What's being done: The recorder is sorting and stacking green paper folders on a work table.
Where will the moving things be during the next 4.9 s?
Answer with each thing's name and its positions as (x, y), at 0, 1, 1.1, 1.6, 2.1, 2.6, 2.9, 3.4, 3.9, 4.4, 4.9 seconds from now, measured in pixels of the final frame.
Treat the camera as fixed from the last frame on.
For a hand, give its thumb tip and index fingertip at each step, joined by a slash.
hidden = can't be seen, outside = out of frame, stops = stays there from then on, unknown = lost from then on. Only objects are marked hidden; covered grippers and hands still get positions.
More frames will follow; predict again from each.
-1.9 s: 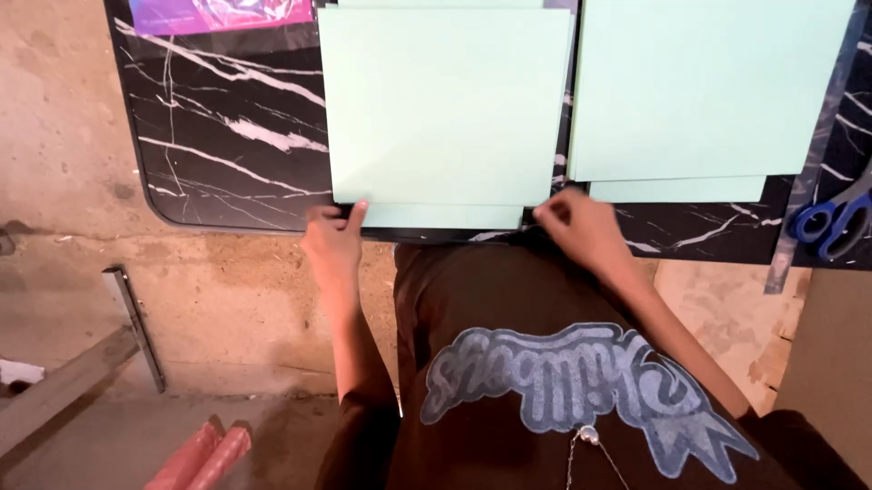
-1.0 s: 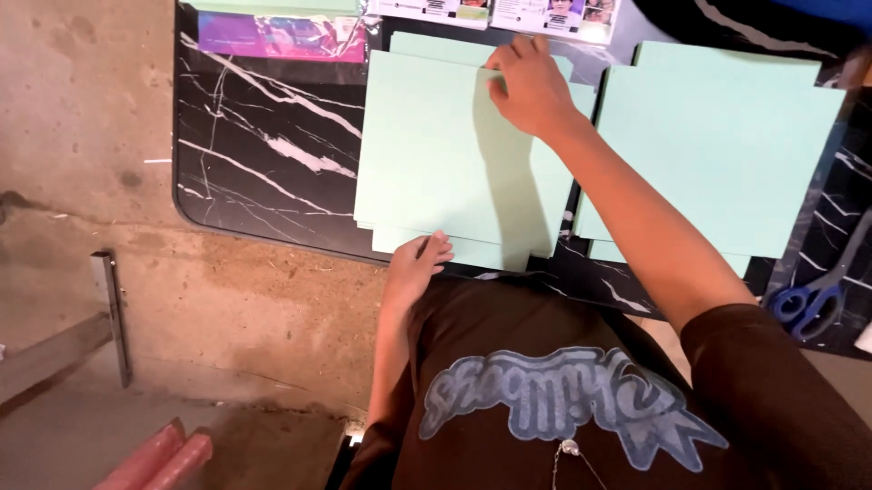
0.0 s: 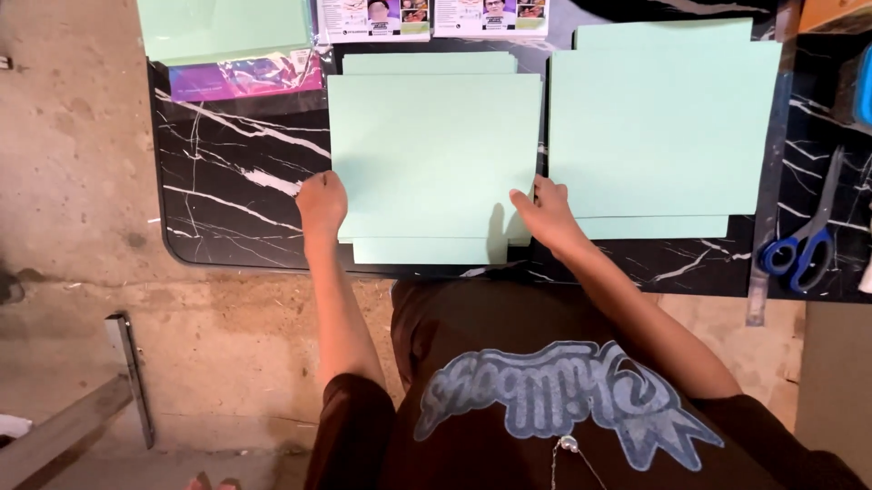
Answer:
bunch of light green paper sheets: (662, 131) (699, 100) (710, 94) (796, 61) (835, 51) (799, 62) (717, 102) (859, 132) outside (834, 38) (448, 155)
left hand: (326, 172)/(334, 187) (589, 143)/(538, 113) (588, 139)/(538, 109) (602, 142)/(556, 110) (605, 145)/(565, 107) (598, 158)/(573, 117) (570, 188)/(570, 163) (636, 146)/(579, 101) (644, 121)/(629, 108) (586, 132)/(567, 120) (453, 250)/(437, 243)
right hand: (512, 193)/(523, 190) (721, 140)/(730, 140) (723, 142)/(733, 141) (762, 139)/(790, 120) (737, 143)/(775, 108) (691, 187)/(708, 133) (691, 221)/(696, 169) (814, 184)/(834, 150) (792, 155)/(806, 135) (801, 124)/(841, 83) (493, 67)/(443, 44)

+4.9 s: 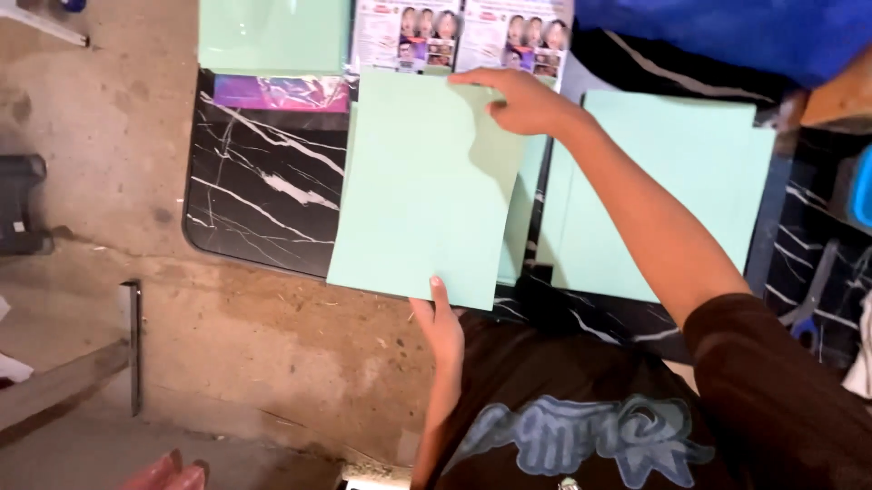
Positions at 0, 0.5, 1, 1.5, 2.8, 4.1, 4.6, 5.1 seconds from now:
bunch of light green paper sheets: (429, 188) (419, 189) (415, 178) (641, 249) (545, 293) (585, 222) (637, 194) (632, 180)
left hand: (433, 275)/(420, 265) (429, 277)/(426, 267) (433, 284)/(441, 278) (421, 244)/(400, 217) (338, 168)/(344, 170) (353, 219)/(339, 225) (338, 223)/(347, 235) (343, 242)/(337, 239)
right hand: (498, 108)/(454, 79) (488, 118)/(449, 92) (482, 105)/(449, 81) (718, 135)/(705, 139) (541, 206)/(549, 210) (638, 158)/(639, 141) (659, 87)/(658, 68) (493, 184)/(512, 192)

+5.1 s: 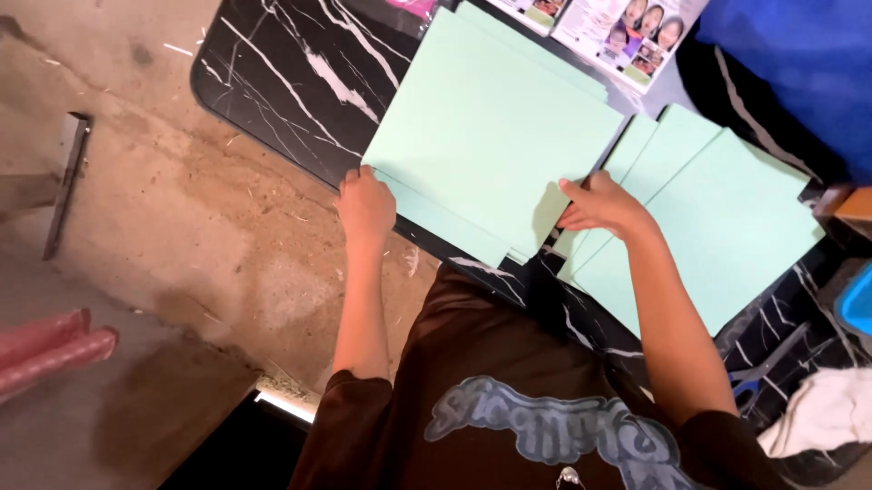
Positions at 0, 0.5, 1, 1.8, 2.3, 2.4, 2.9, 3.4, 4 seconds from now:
left hand: (379, 183)/(371, 177) (376, 189)/(372, 171) (373, 172)/(373, 173) (392, 76)/(387, 102) (349, 127)/(350, 150) (347, 155)/(358, 175) (353, 180)/(370, 193) (357, 171)/(367, 189) (395, 102)/(392, 121)
right hand: (561, 182)/(569, 195) (557, 178)/(565, 197) (544, 186)/(563, 217) (546, 178)/(573, 215) (562, 143)/(583, 175) (547, 95)/(564, 104) (435, 51)/(449, 32) (437, 41)/(452, 32) (549, 237)/(543, 263)

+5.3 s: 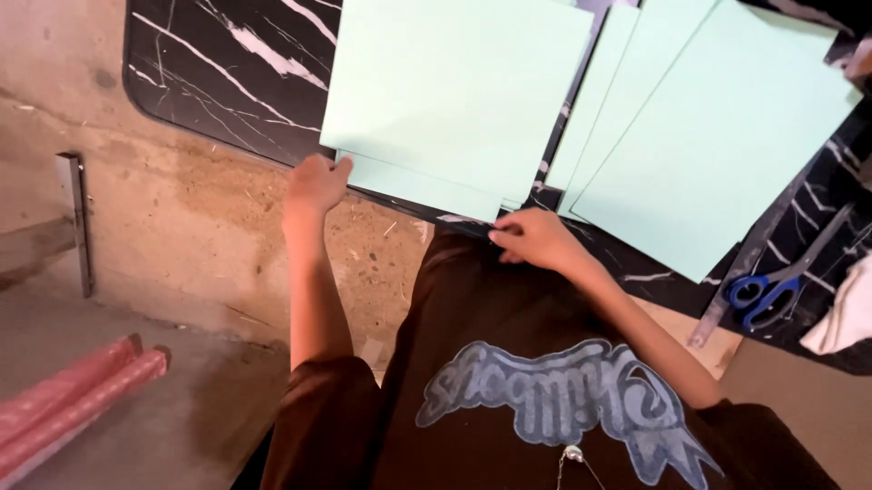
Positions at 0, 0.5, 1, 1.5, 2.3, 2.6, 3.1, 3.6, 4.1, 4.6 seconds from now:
left hand: (351, 159)/(336, 184) (353, 147)/(328, 158) (504, 203)/(514, 207) (507, 183)/(522, 189) (484, 165)/(504, 193) (486, 156)/(499, 193) (385, 84)/(384, 79) (347, 26)/(339, 47) (505, 70)/(485, 50) (666, 107)/(641, 86)
right hand: (494, 235)/(500, 233) (477, 229)/(488, 223) (569, 41)/(574, 33) (549, 11)/(565, 20) (563, 28)/(585, 20) (552, 37)/(574, 20) (555, 116)/(577, 134) (498, 163)/(536, 170) (663, 176)/(661, 190) (731, 193)/(752, 194)

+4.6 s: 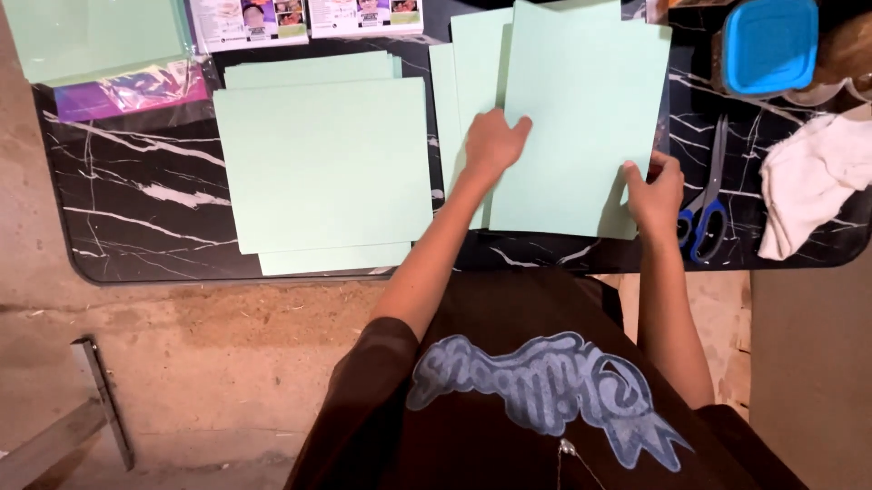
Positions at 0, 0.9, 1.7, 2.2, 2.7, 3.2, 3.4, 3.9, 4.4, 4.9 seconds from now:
bunch of light green paper sheets: (579, 125) (558, 84) (298, 208) (295, 207) (289, 199) (289, 199) (289, 199) (326, 195) (324, 195) (335, 191)
left hand: (525, 121)/(499, 113) (451, 155)/(433, 126) (259, 238)/(235, 219) (226, 231)/(224, 220) (219, 213)/(231, 213) (222, 214)/(231, 212) (211, 164)/(193, 141) (231, 113)/(228, 121) (220, 113)/(234, 133) (231, 138)/(235, 124)
right hand: (626, 165)/(649, 157) (591, 164)/(617, 128) (379, 211)/(381, 210) (373, 212)/(390, 207) (402, 217)/(416, 195) (415, 199)/(427, 192) (420, 185)/(438, 175) (409, 106)/(416, 107) (402, 107)/(405, 105) (433, 137)/(442, 137)

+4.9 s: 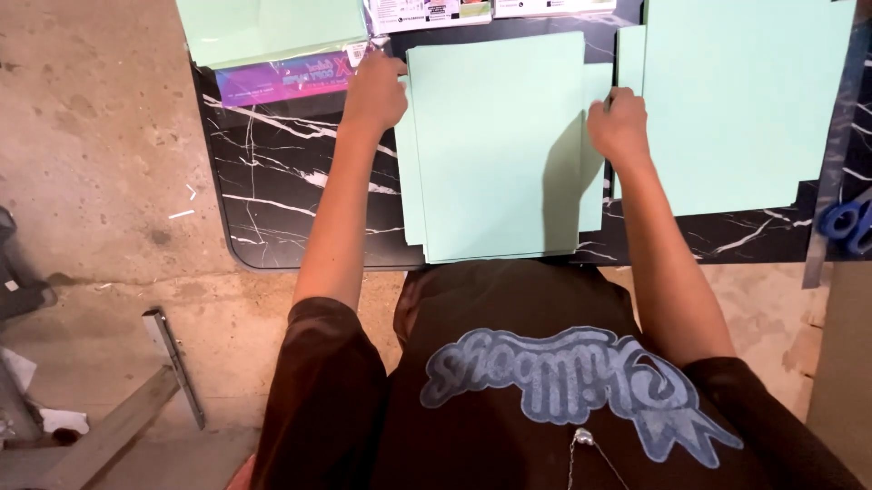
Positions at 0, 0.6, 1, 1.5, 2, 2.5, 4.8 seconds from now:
bunch of light green paper sheets: (497, 147) (501, 146) (496, 147) (495, 138) (495, 137) (485, 142) (480, 139)
left hand: (400, 85)/(404, 71) (402, 79)/(408, 75) (411, 75)/(407, 79) (405, 96)/(372, 74) (412, 234)/(408, 233) (428, 240)/(408, 228) (420, 248)/(470, 253)
right hand: (600, 100)/(607, 100) (609, 95)/(615, 76) (588, 76)/(574, 73) (605, 94)/(630, 62) (572, 228)/(579, 233) (549, 239)/(564, 237) (478, 48)/(490, 43)

